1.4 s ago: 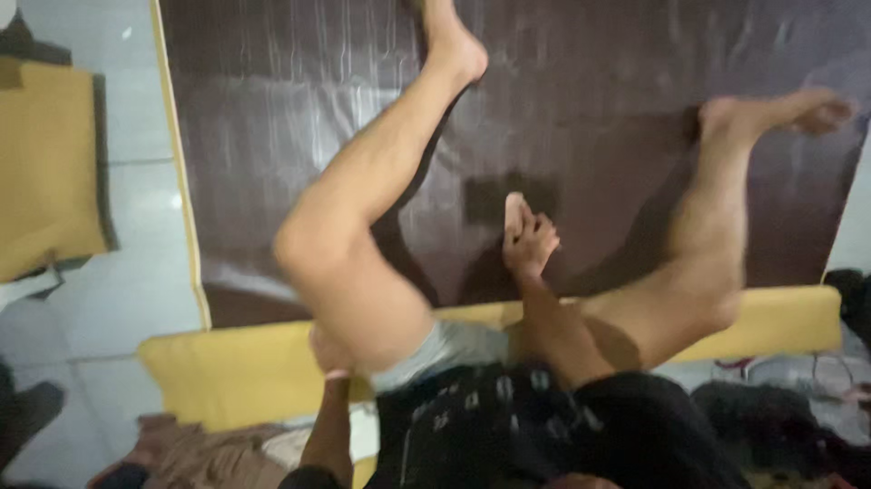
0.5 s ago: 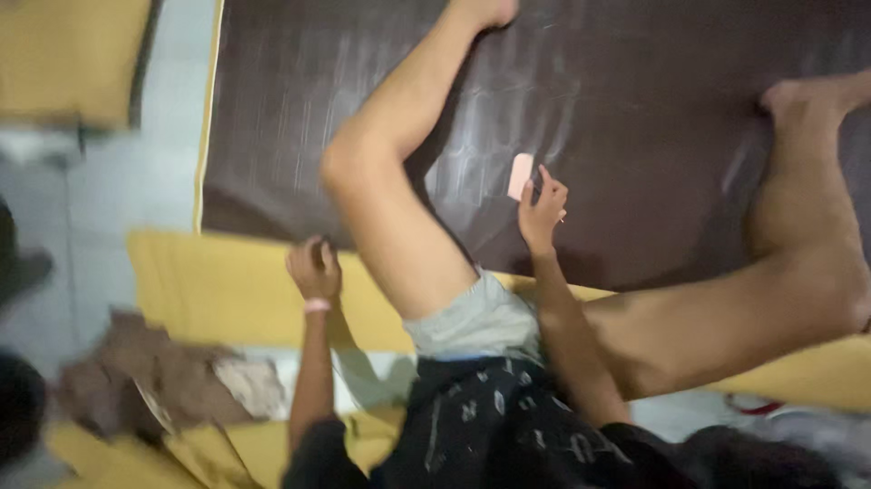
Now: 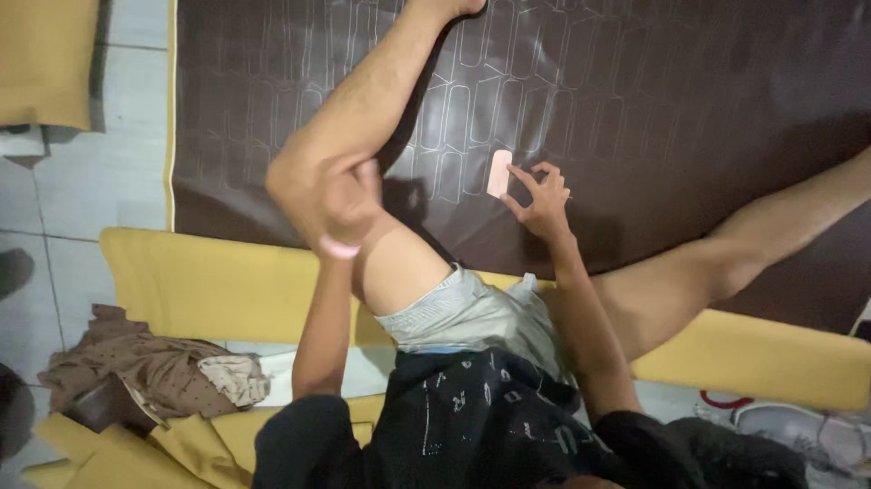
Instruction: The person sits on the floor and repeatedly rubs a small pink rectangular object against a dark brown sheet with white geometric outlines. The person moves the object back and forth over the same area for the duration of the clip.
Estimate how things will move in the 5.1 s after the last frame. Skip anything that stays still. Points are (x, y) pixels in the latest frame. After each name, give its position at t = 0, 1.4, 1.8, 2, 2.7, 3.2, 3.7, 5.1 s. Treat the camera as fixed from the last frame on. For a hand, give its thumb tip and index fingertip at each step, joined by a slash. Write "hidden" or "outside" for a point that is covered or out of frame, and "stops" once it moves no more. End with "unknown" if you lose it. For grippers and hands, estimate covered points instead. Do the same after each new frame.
small pink template: (499, 174) (500, 188) (505, 187) (506, 187) (506, 192) (502, 191) (525, 194) (518, 195)
thin marking pen: (566, 193) (570, 213) (555, 206) (549, 203) (523, 190) (512, 215) hidden (588, 221)
left hand: (367, 173)/(360, 163) (490, 203)/(496, 183) (506, 206)/(518, 182) (497, 202)/(513, 181) (502, 203)/(505, 196) (496, 200)/(494, 197) (524, 242)/(526, 225) (481, 207)/(507, 190)
right hand: (503, 200)/(511, 168) (501, 219)/(510, 190) (531, 195)/(521, 182) (520, 210)/(503, 201) (536, 202)/(525, 195) (522, 226)/(512, 218) (549, 217)/(558, 198) (514, 219)/(532, 188)

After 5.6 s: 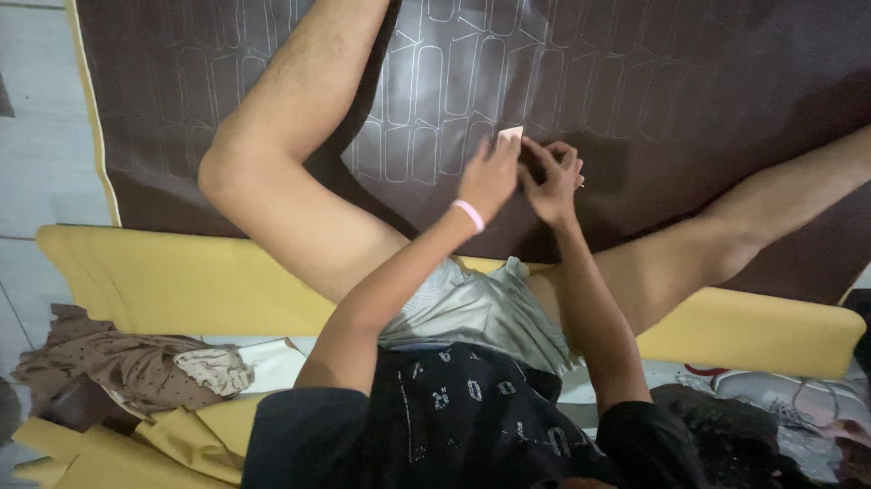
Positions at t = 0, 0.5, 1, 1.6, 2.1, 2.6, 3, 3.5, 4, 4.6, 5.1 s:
small pink template: (509, 144) (514, 149) (511, 151) (508, 149) (506, 160) (502, 158) (528, 167) (524, 159) (524, 159) (530, 148) (531, 156)
thin marking pen: (581, 183) hidden hidden (539, 130) (518, 192) (529, 180) (562, 184) (601, 188) (600, 189) hidden hidden
left hand: (512, 169)/(515, 137) (505, 172)/(523, 145) (508, 179)/(526, 156) (516, 176)/(515, 164) (496, 172)/(503, 166) (494, 165)/(499, 148) (517, 209)/(514, 196) (494, 171)/(510, 157) (491, 171)/(512, 157) (532, 169)/(538, 138) (524, 175)/(542, 154)
right hand: (519, 170)/(531, 141) (527, 181)/(513, 174) (526, 154)/(519, 147) (558, 135)/(542, 128) (531, 205)/(520, 196) (548, 196)/(536, 182) (542, 185)/(558, 160) (525, 185)/(541, 150) (522, 186)/(541, 152) (559, 159)/(589, 132) (543, 193)/(529, 179)

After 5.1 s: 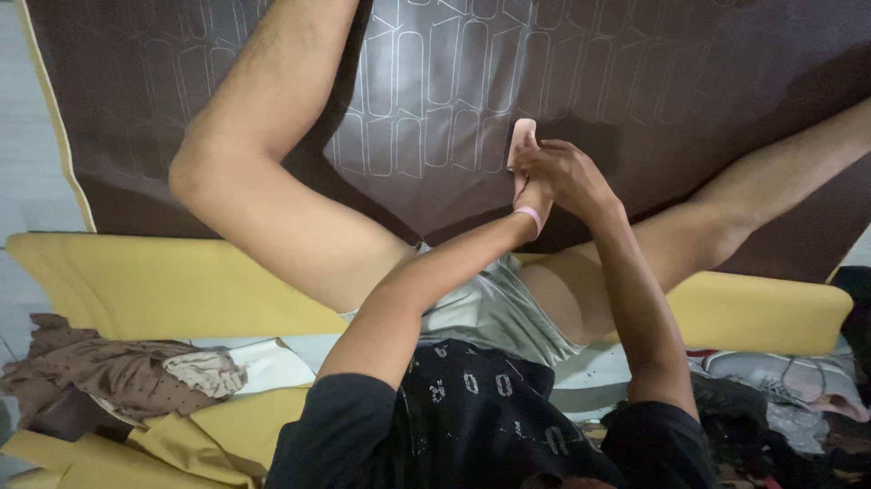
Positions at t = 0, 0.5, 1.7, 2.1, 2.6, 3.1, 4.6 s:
thin marking pen: hidden (541, 128) (602, 179) (603, 180) (603, 179) hidden (551, 158)
left hand: (514, 160)/(532, 138) (533, 155)/(524, 128) (521, 171)/(513, 163) (497, 158)/(518, 146) (518, 164)/(519, 143) (529, 164)/(554, 140) (518, 150)/(527, 134)
right hand: (534, 179)/(519, 165) (563, 145)/(545, 132) (527, 175)/(552, 137) (528, 176)/(550, 136) (531, 174)/(550, 137) (546, 170)/(540, 167) (565, 181)/(556, 155)

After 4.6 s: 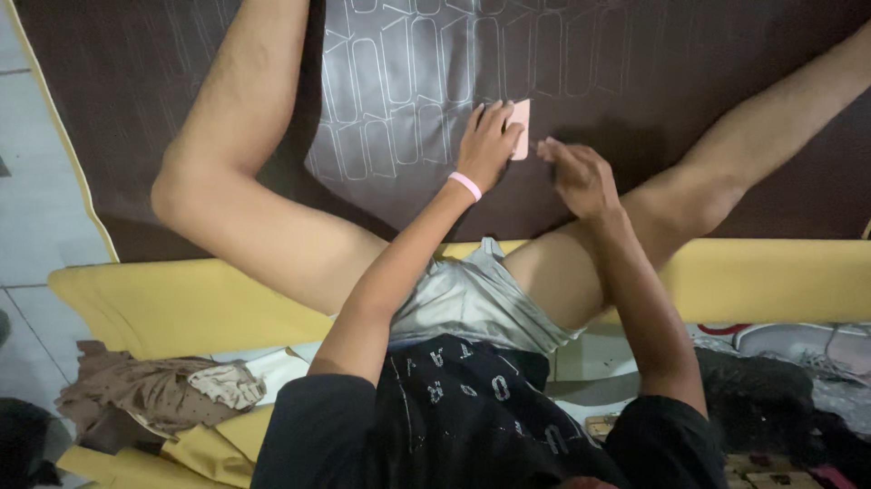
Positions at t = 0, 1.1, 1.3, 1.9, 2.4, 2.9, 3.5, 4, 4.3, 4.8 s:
small pink template: (519, 129) (537, 107) (540, 112) (536, 130) (536, 131) (541, 129) (541, 130) (543, 133) (542, 132) (564, 133)
thin marking pen: (542, 145) hidden hidden (617, 152) (619, 153) hidden hidden (557, 170) (548, 164) (593, 162)
left hand: (511, 144)/(518, 126) (508, 121)/(522, 99) (509, 131)/(525, 112) (502, 148)/(522, 130) (507, 148)/(522, 132) (545, 150)/(550, 128) (544, 154)/(557, 137) (535, 144)/(538, 135) (536, 140)/(535, 130) (562, 186)/(553, 169)
right hand: (560, 166)/(545, 141) (537, 137)/(554, 83) (542, 141)/(556, 91) (534, 165)/(549, 123) (534, 165)/(549, 123) (612, 95)/(606, 83) (552, 133)/(557, 131) (573, 180)/(560, 171) (569, 177)/(553, 165) (585, 157)/(600, 129)

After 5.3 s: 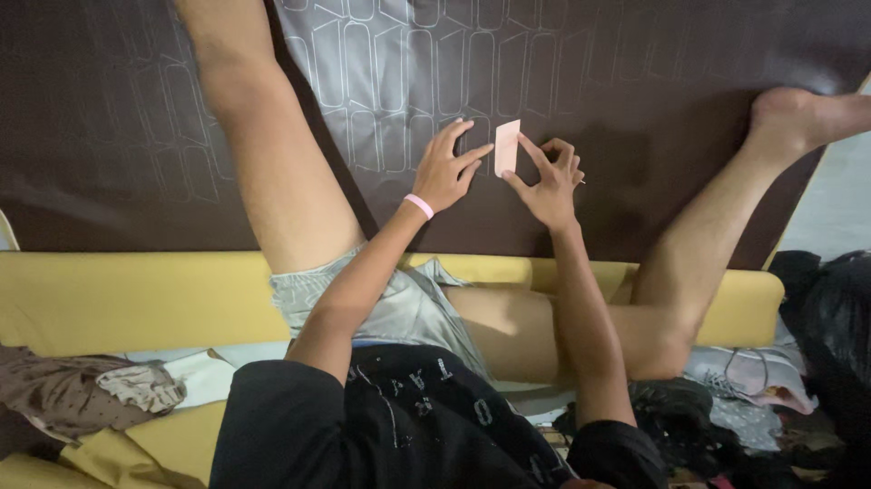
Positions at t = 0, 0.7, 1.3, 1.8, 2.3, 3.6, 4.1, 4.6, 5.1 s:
small pink template: (506, 148) (512, 144) (520, 143) (517, 143) (512, 147) (533, 156) (528, 144) (530, 143) (537, 143)
thin marking pen: (582, 181) (585, 181) (562, 149) (539, 117) hidden hidden (601, 183) (604, 183) (587, 164)
left hand: (476, 165)/(489, 148) (502, 168)/(501, 146) (521, 163)/(533, 145) (515, 165)/(525, 143) (501, 161)/(512, 146) (523, 191)/(517, 176) (498, 165)/(514, 144) (514, 165)/(517, 145) (536, 170)/(552, 156)
right hand: (504, 180)/(521, 142) (510, 175)/(528, 140) (525, 180)/(518, 162) (559, 123)/(547, 118) (561, 149)/(546, 131) (528, 190)/(554, 154) (523, 178)/(542, 146) (528, 178)/(546, 146) (550, 171)/(543, 163)

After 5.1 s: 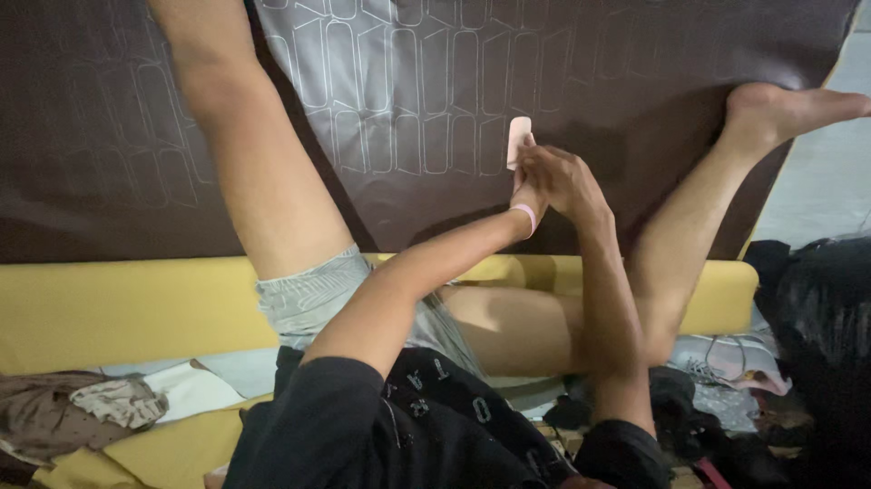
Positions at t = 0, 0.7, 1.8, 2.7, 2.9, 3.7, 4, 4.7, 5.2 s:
small pink template: (519, 141) (517, 131) (544, 144) (533, 140) (538, 129) (540, 144) stops
thin marking pen: (568, 162) (543, 134) hidden hidden hidden (543, 117) (567, 112) (562, 126) (539, 174)
left hand: (519, 168)/(533, 154) (520, 155)/(521, 149) (537, 194)/(537, 172) (510, 163)/(521, 145) (527, 160)/(533, 138) (535, 153)/(550, 133) (553, 162)/(550, 144) (516, 165)/(536, 151) (523, 165)/(531, 149)
right hand: (532, 169)/(526, 161) (561, 145)/(553, 129) (545, 172)/(563, 143) (531, 170)/(548, 138) (549, 157)/(570, 125) (546, 144)/(550, 123) (583, 113)/(575, 112) (579, 141)/(573, 131) (556, 189)/(546, 179)

